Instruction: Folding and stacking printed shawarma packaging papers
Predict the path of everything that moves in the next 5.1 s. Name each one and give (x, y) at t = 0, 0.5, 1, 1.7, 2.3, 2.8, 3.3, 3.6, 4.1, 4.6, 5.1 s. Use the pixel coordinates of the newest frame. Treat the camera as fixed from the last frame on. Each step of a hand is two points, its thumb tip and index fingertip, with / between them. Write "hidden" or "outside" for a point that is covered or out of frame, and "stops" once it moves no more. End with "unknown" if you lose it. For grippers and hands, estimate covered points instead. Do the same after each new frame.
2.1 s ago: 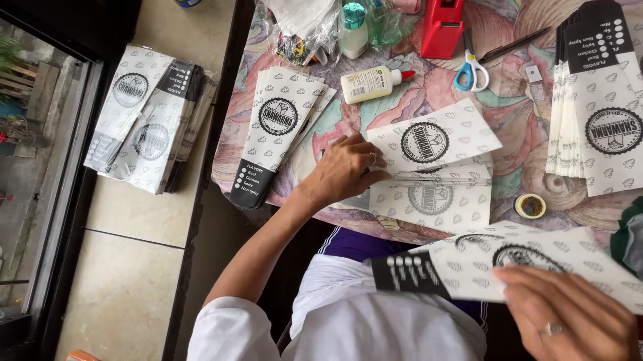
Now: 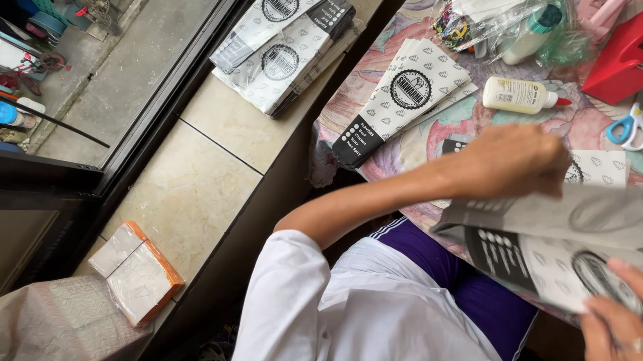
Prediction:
bunch of printed shawarma papers: (573, 269) (567, 283) (563, 293) (582, 327) (547, 285) (538, 279) (538, 277) (588, 301) (541, 322) (541, 269) (537, 264)
folded shawarma paper: (568, 213) (590, 128) (554, 161) (539, 160) (539, 160) (539, 160) (539, 160) (539, 160) hidden hidden hidden
folded shawarma paper: hidden hidden hidden hidden hidden hidden hidden (592, 205) (575, 171) (598, 147) (598, 147)
left hand: (555, 189)/(543, 185) (540, 125)/(531, 134) (511, 147)/(510, 154) (567, 333)/(569, 295) (536, 255)/(533, 251) (550, 259)/(541, 250) (557, 266)/(545, 252) (562, 125)/(552, 142) (499, 144)/(521, 148) (551, 197)/(522, 191) (511, 241)/(508, 232)

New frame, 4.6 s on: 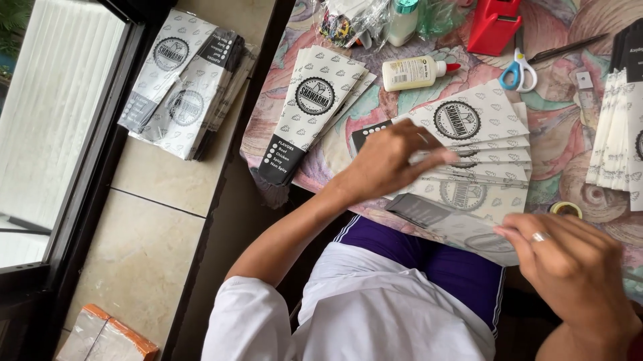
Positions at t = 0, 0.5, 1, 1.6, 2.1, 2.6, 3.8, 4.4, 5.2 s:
bunch of printed shawarma papers: (472, 231) (470, 226) (489, 214) (529, 253) (457, 140) (449, 147) (457, 156) stops
folded shawarma paper: hidden hidden (490, 160) (471, 124) (454, 107) hidden hidden hidden hidden
left hand: (450, 165)/(436, 162) (448, 210)/(443, 202) (442, 157)/(440, 163) (420, 138)/(425, 132) (345, 111)/(352, 103) (404, 194)/(416, 115) (432, 162)/(433, 125) (430, 181)/(428, 133) (313, 141)/(298, 121)
right hand: (500, 223)/(511, 229) (477, 211)/(487, 191) (484, 218)/(499, 231) (636, 269)/(613, 249) (430, 170)/(433, 150) (461, 198)/(434, 107) (447, 177)/(456, 125) (464, 186)/(494, 134) (467, 192)/(487, 137)

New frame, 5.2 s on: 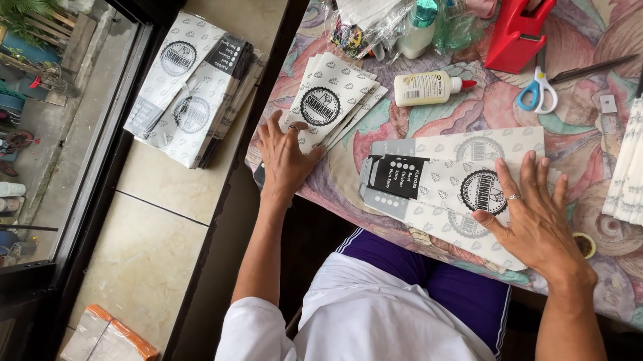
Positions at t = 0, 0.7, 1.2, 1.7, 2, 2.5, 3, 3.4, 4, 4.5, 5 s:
fanned stack of shawarma papers: (313, 116) (308, 109) (313, 106) (300, 96) (297, 93) (317, 116) stops
bunch of printed shawarma papers: hidden hidden hidden (333, 110) (330, 107) (488, 160) (503, 178) (509, 178) (500, 190) (477, 184) (479, 182)
left hand: (320, 151)/(305, 131) (308, 129)/(299, 113) (324, 144)/(296, 113) (296, 133)/(292, 118) (292, 133)/(290, 114) (318, 149)/(303, 112) (315, 148)/(302, 112) (316, 147)/(302, 114) (406, 176)/(403, 150) (339, 140)/(323, 117) (289, 118)/(300, 111)
right hand: (477, 216)/(501, 160) (351, 129)/(350, 116) (362, 110)/(356, 105) (344, 123)/(333, 120) (337, 103)/(336, 112) (499, 134)/(486, 119) (517, 176)/(519, 152) (524, 172)/(527, 156) (515, 193)/(517, 177) (485, 191)/(480, 155) (486, 191)/(487, 160)

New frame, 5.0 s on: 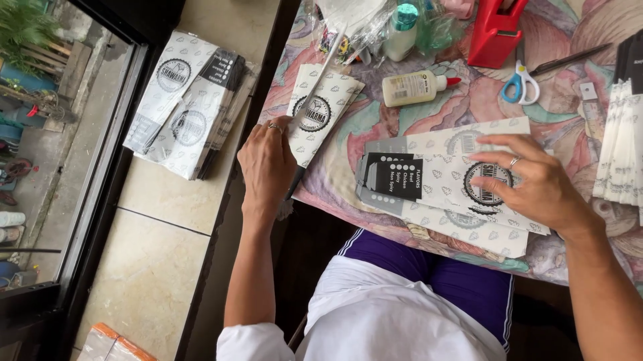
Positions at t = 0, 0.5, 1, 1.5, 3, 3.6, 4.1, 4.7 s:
bunch of printed shawarma papers: (467, 178) (457, 173) (470, 184) (472, 173) (521, 334) (498, 264) (470, 242) (488, 244)
folded shawarma paper: hidden hidden hidden hidden (472, 155) (469, 172) (474, 168) (474, 168)
left hand: (279, 129)/(289, 121) (420, 224)/(424, 139) (434, 212)/(434, 163) (431, 191)/(423, 191) (428, 117)/(429, 120) (448, 183)/(448, 176) (454, 225)/(447, 223) (449, 184)/(447, 181)
right hand: (475, 186)/(473, 156) (517, 168)/(545, 137) (521, 228)/(536, 173) (506, 178)/(503, 176) outside/(511, 355) (509, 259)/(509, 264) (484, 225)/(478, 209) (476, 256)/(485, 262)

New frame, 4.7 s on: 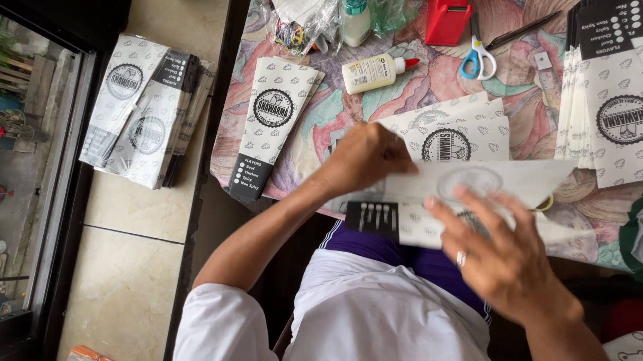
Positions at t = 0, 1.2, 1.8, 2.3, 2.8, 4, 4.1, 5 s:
bunch of printed shawarma papers: (452, 223) (439, 228) (450, 218) (493, 290) (472, 257) (440, 243) (441, 241) (453, 259)
folded shawarma paper: (452, 180) (425, 142) (425, 142) hidden hidden hidden hidden hidden
folded shawarma paper: hidden hidden (457, 182) (436, 147) (437, 133) (435, 152) stops
left hand: (415, 167)/(412, 164) (416, 203)/(416, 201) (409, 172)/(405, 175) (393, 114)/(390, 114) (402, 159)/(395, 148) (428, 226)/(418, 220) (430, 227)/(418, 219) (411, 160)/(387, 158)
right hand: (441, 236)/(450, 241) (444, 207)/(444, 190) (437, 221)/(441, 228) (492, 329)/(477, 310) (488, 260)/(470, 267) (445, 205)/(442, 206) (447, 201)/(445, 208) (484, 243)/(476, 253)

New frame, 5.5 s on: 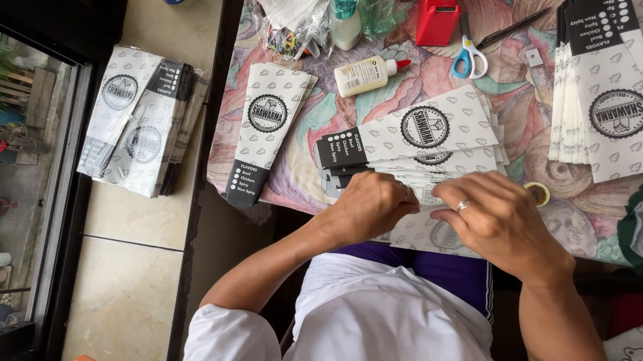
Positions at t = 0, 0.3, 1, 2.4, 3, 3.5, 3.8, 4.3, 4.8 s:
bunch of printed shawarma papers: (437, 227) (438, 237) (501, 287) (420, 147) (428, 161) stops
left hand: (416, 206)/(414, 206) (417, 214)/(413, 209) (371, 90)/(366, 95) (378, 191)/(385, 113) (375, 185)/(394, 125) (401, 189)/(394, 135) (400, 191)/(395, 138) (390, 177)/(396, 138) (359, 161)/(353, 127)
right hand: (440, 208)/(440, 196) (440, 204)/(442, 198) (522, 343)/(510, 332) (435, 197)/(405, 107) (447, 199)/(418, 129) (410, 183)/(402, 137) (411, 181)/(405, 139) (435, 178)/(440, 137) (437, 183)/(452, 136)

